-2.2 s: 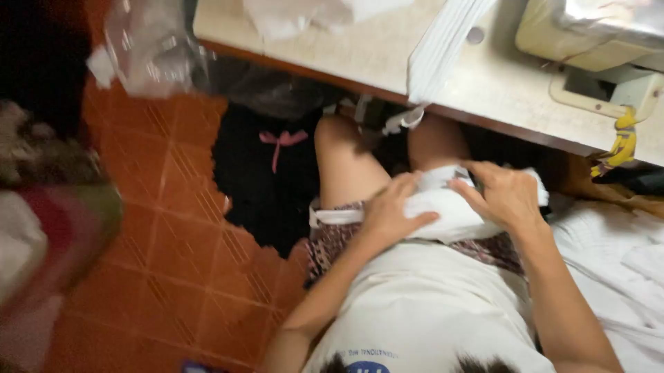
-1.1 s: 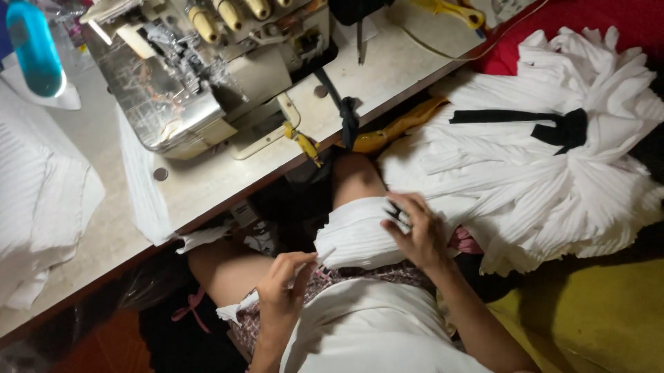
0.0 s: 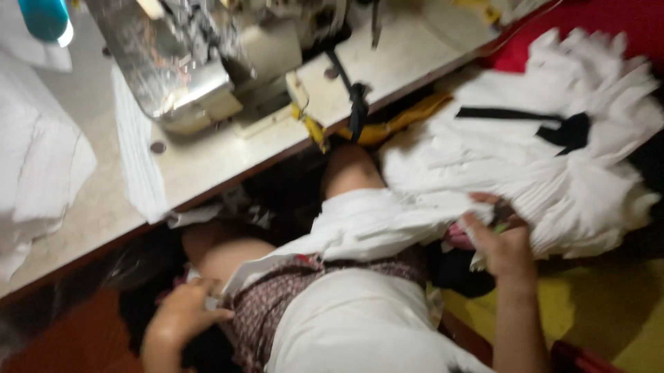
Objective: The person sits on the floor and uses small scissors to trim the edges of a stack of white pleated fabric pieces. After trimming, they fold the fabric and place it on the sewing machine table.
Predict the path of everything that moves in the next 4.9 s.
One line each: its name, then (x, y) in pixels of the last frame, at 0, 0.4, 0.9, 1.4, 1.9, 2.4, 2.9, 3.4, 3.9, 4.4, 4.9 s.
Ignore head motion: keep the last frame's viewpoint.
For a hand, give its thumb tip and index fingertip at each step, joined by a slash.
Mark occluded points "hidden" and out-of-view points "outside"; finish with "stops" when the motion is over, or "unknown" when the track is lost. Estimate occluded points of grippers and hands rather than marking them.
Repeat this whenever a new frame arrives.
green-handled thread snips: (499, 221) (432, 255) (457, 233) (473, 219) (444, 214) (327, 239) (375, 262) (450, 201) (360, 238) (357, 234) (349, 238)
chain of white ribbed fabric strips: (280, 259) (383, 257) (368, 263) (286, 263) (295, 249) (296, 252) (347, 276) (299, 246) (297, 248) (304, 258) (307, 256)
left hand: (232, 317)/(219, 293) (380, 274)/(364, 268) (342, 292)/(338, 273) (269, 255)/(264, 263) (286, 242)/(285, 246) (293, 249)/(291, 258) (333, 286)/(338, 277) (284, 244)/(284, 250) (292, 248)/(293, 248) (295, 261)/(297, 260) (297, 261)/(299, 261)
right hand: (466, 215)/(473, 199) (395, 271)/(395, 240) (403, 253)/(409, 246) (445, 220)/(460, 219) (425, 218)/(446, 201) (325, 248)/(330, 234) (355, 279)/(352, 270) (430, 205)/(438, 198) (353, 248)/(355, 228) (343, 237)/(352, 222) (336, 240)/(341, 227)

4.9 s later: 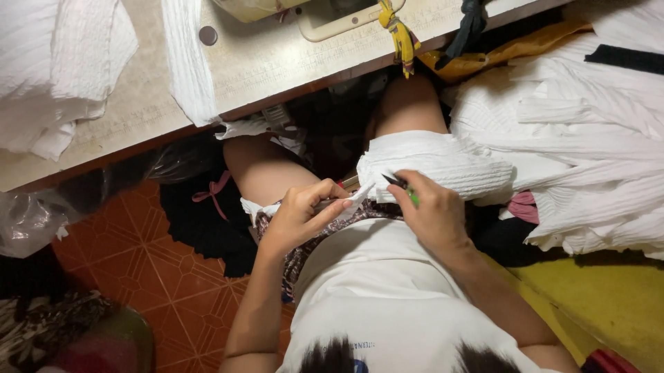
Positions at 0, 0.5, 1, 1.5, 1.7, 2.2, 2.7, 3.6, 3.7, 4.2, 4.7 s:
green-handled thread snips: (405, 189) (514, 195) (553, 195) (423, 204) (385, 192) (415, 200) (428, 197) (532, 178) (529, 178) (385, 195) (401, 198)
chain of white ribbed fabric strips: (353, 199) (378, 218) (343, 202) (347, 189) (345, 193) (375, 210) (393, 213) (333, 187) (333, 184) (344, 198) (347, 198)
left hand: (347, 205)/(348, 205) (344, 236)/(343, 215) (324, 199)/(308, 212) (340, 192)/(344, 191) (339, 197)/(344, 193) (378, 217)/(375, 215) (383, 217)/(385, 223) (306, 191)/(304, 189) (312, 188)/(313, 184) (313, 210)/(337, 208) (314, 221)/(346, 212)
right hand: (389, 188)/(397, 174) (482, 196)/(497, 190) (528, 191)/(535, 188) (404, 208)/(417, 188) (379, 201)/(389, 190) (380, 207)/(385, 200) (398, 220)/(399, 172) (508, 172)/(518, 173) (508, 172)/(513, 168) (383, 205)/(391, 187) (388, 203)/(397, 180)

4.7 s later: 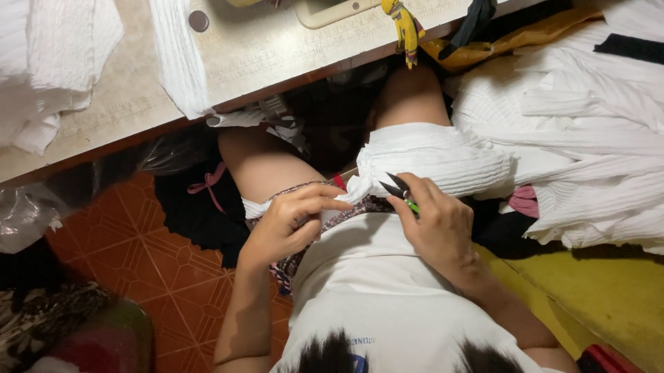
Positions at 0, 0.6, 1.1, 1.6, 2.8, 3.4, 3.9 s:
green-handled thread snips: (403, 194) (529, 213) (500, 212) (554, 177) (491, 230) (533, 181) (511, 162)
chain of white ribbed fabric strips: (348, 195) (330, 247) (384, 225) (322, 193) (389, 249) (314, 201) (326, 184)
left hand: (314, 218)/(346, 209) (348, 222)/(354, 212) (365, 239)/(371, 214) (307, 187)/(301, 202) (354, 257)/(358, 243) (286, 197)/(277, 210) (307, 189)/(311, 193)
right hand: (389, 199)/(399, 175) (492, 216)/(487, 197) (470, 208)/(461, 201) (524, 172)/(536, 172) (461, 240)/(460, 242) (508, 194)/(510, 182) (480, 165)/(515, 144)

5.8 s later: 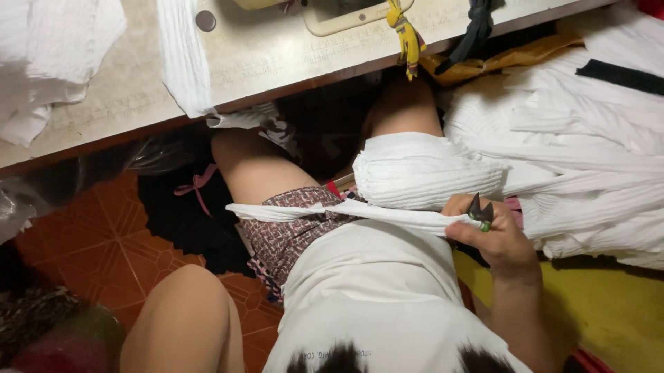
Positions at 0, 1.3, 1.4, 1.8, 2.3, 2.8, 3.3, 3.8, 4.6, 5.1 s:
green-handled thread snips: (480, 216) (525, 178) (476, 190) (378, 192) (437, 208) (541, 185) (391, 207) (412, 219) (526, 184) (387, 202)
chain of white ribbed fabric strips: (353, 210) (332, 190) (335, 194) (338, 203) (376, 222) (335, 199) (338, 200) (353, 217) (327, 193) (340, 197)
left hand: outside (323, 192)/(327, 190) (332, 197)/(334, 194) (333, 210)/(337, 205) (360, 233)/(361, 217) (314, 201)/(313, 206) (322, 212)/(326, 205) (343, 230)/(348, 222) (318, 196)/(320, 198) (329, 205)/(330, 200)
right hand: (448, 228)/(455, 226) (494, 180)/(527, 164) (450, 190)/(475, 170) (376, 203)/(386, 192) (416, 216)/(420, 206) (516, 180)/(524, 176) (386, 216)/(398, 200) (392, 232)/(383, 194) (503, 187)/(507, 177) (382, 211)/(392, 193)

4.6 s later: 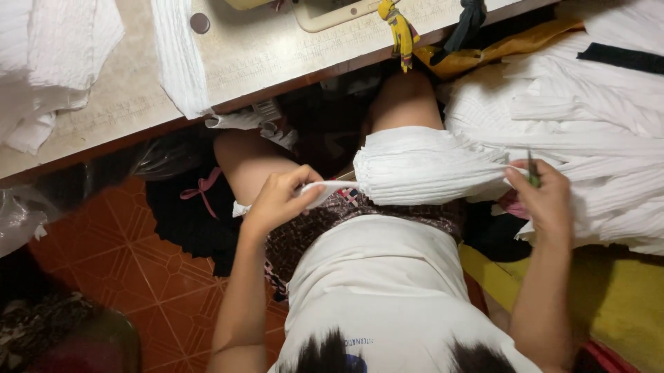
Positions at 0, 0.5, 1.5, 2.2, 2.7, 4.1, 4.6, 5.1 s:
green-handled thread snips: (532, 171) (390, 194) (640, 240) (471, 179) (401, 192) (529, 169) (375, 182) (434, 212)
chain of white ribbed fabric strips: (330, 188) (342, 190) (360, 229) (335, 190) (331, 196) (328, 187) (334, 195) (391, 221)
left hand: (321, 190)/(322, 192) (331, 198)/(332, 193) (308, 250)/(304, 240) (325, 193)/(329, 192) (324, 207)/(329, 208) (329, 183)/(319, 190) (346, 204)/(338, 205) (379, 236)/(386, 221)
right hand: (509, 176)/(513, 165) (385, 203)/(395, 184) (590, 223)/(566, 220) (444, 177)/(463, 165) (380, 199)/(389, 183) (503, 158)/(523, 144) (373, 189)/(386, 184) (406, 229)/(407, 220)

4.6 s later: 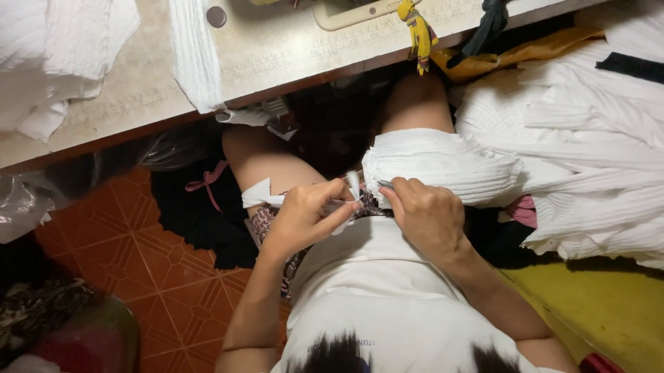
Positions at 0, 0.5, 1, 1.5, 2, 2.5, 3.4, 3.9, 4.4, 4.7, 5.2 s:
green-handled thread snips: (386, 185) (444, 218) (552, 180) (402, 196) (419, 208) (610, 226) (384, 181) (415, 223) (478, 212) (437, 202) (374, 179)
chain of white ribbed fabric strips: (345, 197) (402, 226) (331, 194) (341, 206) (362, 222) (369, 239) (348, 200) (385, 220) (299, 219) (316, 212) (314, 218)
left hand: (357, 207)/(349, 208) (390, 241)/(397, 226) (334, 188)/(331, 193) (348, 194)/(348, 196) (370, 220)/(373, 219) (322, 229)/(325, 235) (349, 194)/(347, 198) (382, 230)/(375, 233) (267, 242)/(261, 249) (298, 227)/(290, 238) (293, 239)/(285, 252)
right hand: (383, 192)/(397, 188) (415, 234)/(417, 225) (525, 181)/(533, 180) (393, 204)/(408, 187) (396, 208)/(403, 188) (565, 219)/(577, 211) (384, 192)/(393, 179) (378, 246)/(384, 211) (448, 211)/(446, 195) (413, 205)/(422, 186) (369, 188)/(388, 186)

